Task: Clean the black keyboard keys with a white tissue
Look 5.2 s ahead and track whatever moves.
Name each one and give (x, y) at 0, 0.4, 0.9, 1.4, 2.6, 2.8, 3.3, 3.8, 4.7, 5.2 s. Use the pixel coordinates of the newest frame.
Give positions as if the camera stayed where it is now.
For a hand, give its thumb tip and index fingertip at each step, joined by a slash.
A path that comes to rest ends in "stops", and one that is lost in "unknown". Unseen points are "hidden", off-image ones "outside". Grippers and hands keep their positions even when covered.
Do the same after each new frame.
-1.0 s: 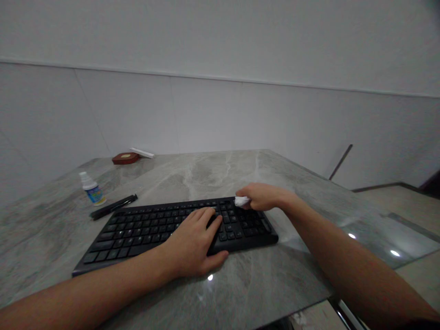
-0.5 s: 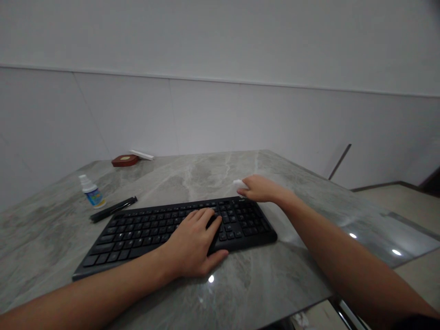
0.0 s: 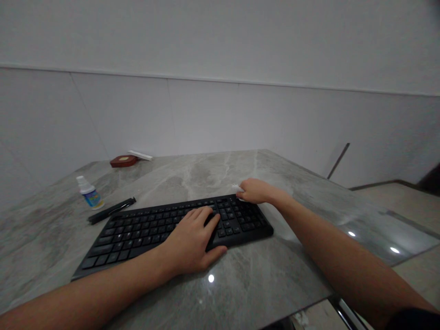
right hand: (238, 194)/(242, 195) (237, 195)/(242, 195) (238, 196)/(244, 197) (242, 196)/(248, 196) (239, 196)/(244, 196) (240, 196)/(245, 196) (238, 196)/(244, 197) (240, 195)/(249, 196) stops

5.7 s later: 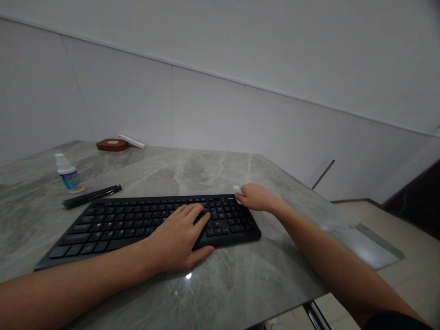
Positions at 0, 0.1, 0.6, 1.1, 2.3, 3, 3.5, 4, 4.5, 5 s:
white tissue: (237, 190) (238, 190) (241, 197) (238, 199) (232, 189) (233, 194) (233, 193) (232, 194) (240, 189) (236, 190)
right hand: (237, 194)/(243, 198) (237, 194)/(244, 199) (243, 203)/(247, 206) (241, 204)/(242, 205) (231, 193)/(237, 196) (231, 198)/(239, 201) (233, 198)/(241, 201) (232, 199)/(239, 202) (239, 194)/(245, 197) (234, 195)/(241, 199)

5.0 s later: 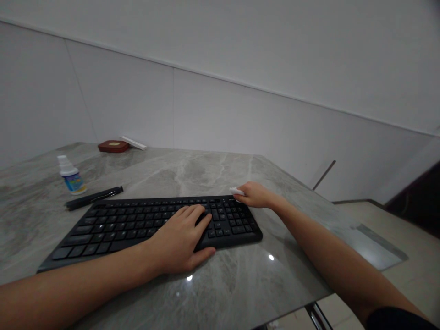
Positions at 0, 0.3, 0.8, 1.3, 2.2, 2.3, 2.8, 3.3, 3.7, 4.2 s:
white tissue: (236, 192) (237, 191) (237, 191) (238, 191) (242, 190) (244, 192) (245, 199) (237, 193) (239, 191) (238, 196)
right hand: (235, 196)/(242, 200) (236, 196)/(243, 200) (235, 196)/(242, 199) (237, 196)/(243, 199) (241, 196)/(248, 200) (242, 198)/(249, 203) (250, 204)/(250, 208) (241, 199)/(242, 201) (237, 197)/(246, 200) (239, 200)/(246, 203)

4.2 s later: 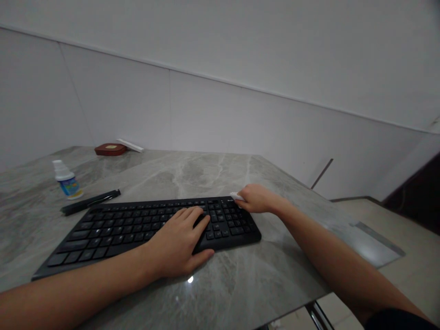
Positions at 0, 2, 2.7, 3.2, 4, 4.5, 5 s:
white tissue: (236, 196) hidden hidden (248, 177) (155, 202) stops
black keyboard: (161, 227) (185, 230) (220, 223) (230, 226) (237, 218) stops
left hand: (210, 250)/(211, 219) (104, 219)/(82, 240) (141, 224)/(126, 242) (154, 223)/(139, 239) (158, 207)/(157, 206) stops

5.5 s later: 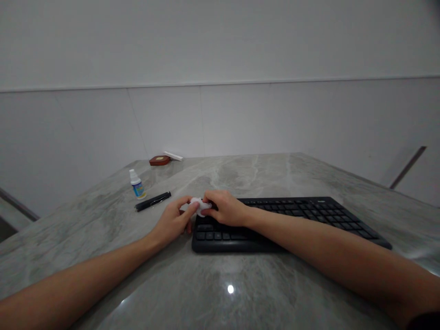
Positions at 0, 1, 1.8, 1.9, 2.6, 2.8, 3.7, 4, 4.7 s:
left hand: (200, 203)/(200, 208) (197, 205)/(197, 199) (194, 216)/(196, 221) (195, 217)/(195, 222) (195, 217)/(197, 223) (196, 217)/(197, 223) (197, 207)/(201, 205) stops
right hand: (203, 213)/(204, 207) (205, 206)/(205, 203) (207, 207)/(204, 206) (207, 207)/(203, 205) (207, 207)/(202, 207) (206, 209)/(201, 207) (206, 207)/(199, 200) (208, 207)/(200, 204) (207, 209)/(201, 205)

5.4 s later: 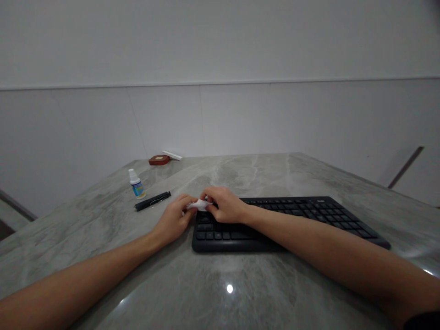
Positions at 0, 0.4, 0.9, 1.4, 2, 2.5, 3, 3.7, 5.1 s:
right hand: (209, 208)/(202, 204) (208, 207)/(202, 203) (208, 208)/(201, 204) (210, 207)/(201, 203) (214, 208)/(204, 205) (211, 209)/(202, 206) (212, 207)/(207, 209) stops

